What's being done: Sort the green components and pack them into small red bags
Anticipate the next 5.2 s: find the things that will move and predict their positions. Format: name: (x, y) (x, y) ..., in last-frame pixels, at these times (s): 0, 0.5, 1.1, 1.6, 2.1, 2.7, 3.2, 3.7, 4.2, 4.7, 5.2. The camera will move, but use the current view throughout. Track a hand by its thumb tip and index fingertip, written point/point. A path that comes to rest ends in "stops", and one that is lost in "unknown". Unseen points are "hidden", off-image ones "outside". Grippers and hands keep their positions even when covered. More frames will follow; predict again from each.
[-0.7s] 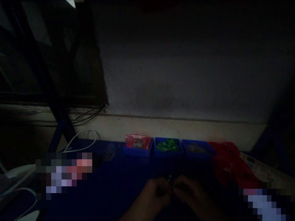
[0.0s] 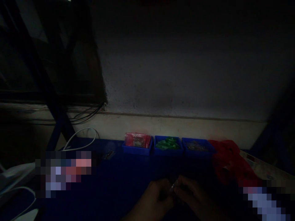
small clear plastic bag of metal parts: (173, 187) (170, 184) (171, 182) (171, 180) (172, 181) (173, 188) (175, 183) (172, 180) (173, 183) (174, 186) (173, 186)
left hand: (174, 198)/(179, 201) (173, 198)/(182, 199) (176, 191)/(178, 201) (178, 191)/(178, 201) (174, 197)/(179, 198) (177, 204)/(185, 210) (172, 193)/(173, 195) (170, 186)/(168, 190) (173, 185)/(170, 191) (171, 187)/(172, 189) (170, 189)/(171, 191)
right hand: (174, 186)/(176, 194) (173, 191)/(171, 192) (174, 187)/(175, 192) (174, 186)/(174, 190) (173, 187)/(172, 185) (174, 195)/(176, 201) (177, 186)/(175, 191) (175, 183)/(172, 186) (175, 184)/(177, 189) (175, 186)/(178, 191) (175, 185)/(180, 194)

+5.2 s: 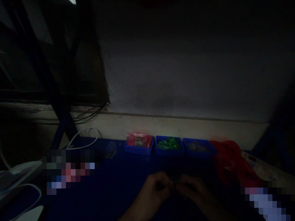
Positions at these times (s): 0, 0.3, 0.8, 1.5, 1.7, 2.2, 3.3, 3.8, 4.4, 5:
right hand: (177, 184)/(181, 193) (177, 185)/(178, 190) (177, 181)/(178, 191) (177, 181)/(180, 191) (177, 181)/(181, 191) (177, 182)/(177, 189) stops

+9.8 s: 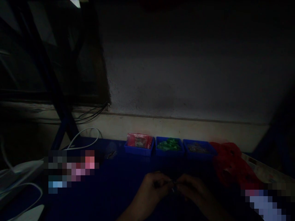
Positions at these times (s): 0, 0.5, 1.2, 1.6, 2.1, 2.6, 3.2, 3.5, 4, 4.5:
small clear plastic bag of metal parts: (174, 188) (175, 188) (175, 187) (174, 181) (172, 175) (173, 175) (175, 172) (175, 172) (186, 152) hidden
left hand: (173, 183)/(174, 188) (174, 184)/(177, 185) (172, 183)/(176, 183) (168, 182)/(173, 180) (170, 180)/(175, 182) (170, 185)/(176, 184) (169, 183)/(177, 183) (169, 183)/(176, 183) (168, 182)/(173, 179) (169, 186)/(174, 183)
right hand: (177, 185)/(177, 190) (177, 183)/(176, 189) (177, 183)/(176, 189) (179, 179)/(175, 181) (179, 177)/(174, 177) (179, 180)/(176, 184) (182, 177)/(178, 178) (182, 177)/(178, 178) (191, 164)/(187, 154) (193, 163)/(192, 151)

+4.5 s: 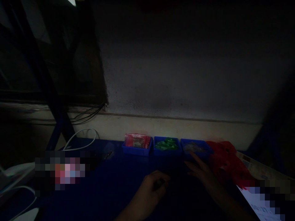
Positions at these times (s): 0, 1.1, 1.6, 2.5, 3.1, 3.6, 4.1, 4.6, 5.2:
blue plastic tray for clear bags: (196, 149) (196, 152) (198, 146) (169, 167) (169, 166) (166, 165) (166, 165) (166, 164) (166, 161)
bunch of clear bags of metal parts: (195, 148) (194, 151) (195, 146) (167, 166) (167, 166) (164, 166) (163, 170) (164, 172) (166, 181)
left hand: (166, 185)/(171, 182) (166, 186)/(173, 184) (164, 182)/(170, 180) (156, 161)/(152, 172) (153, 158)/(150, 168) (151, 161)/(148, 164) (149, 167)/(146, 169) (147, 168)/(145, 171) (146, 169)/(148, 175)
right hand: (189, 162)/(189, 150) (197, 159)/(193, 156) (198, 157)/(192, 155) (186, 186)/(178, 177) (187, 161)/(183, 160) (185, 165)/(183, 165) (184, 167)/(182, 165) (184, 167)/(184, 168) (186, 170)/(185, 173)

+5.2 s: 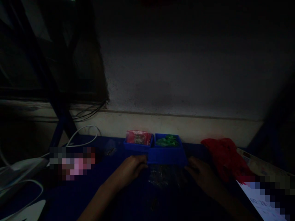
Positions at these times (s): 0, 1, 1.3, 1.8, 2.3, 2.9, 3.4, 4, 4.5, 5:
blue plastic tray for clear bags: (167, 157) (169, 155) (170, 156) (179, 159) (192, 151) (203, 144) (201, 149) (196, 146) stops
left hand: (147, 165)/(149, 170) (144, 161)/(147, 164) (145, 160)/(148, 162) (147, 162)/(155, 161) (150, 170)/(155, 168) (140, 151)/(142, 146) (141, 153)/(143, 145) (139, 156)/(142, 154) (142, 158)/(145, 159) (142, 156)/(145, 159)

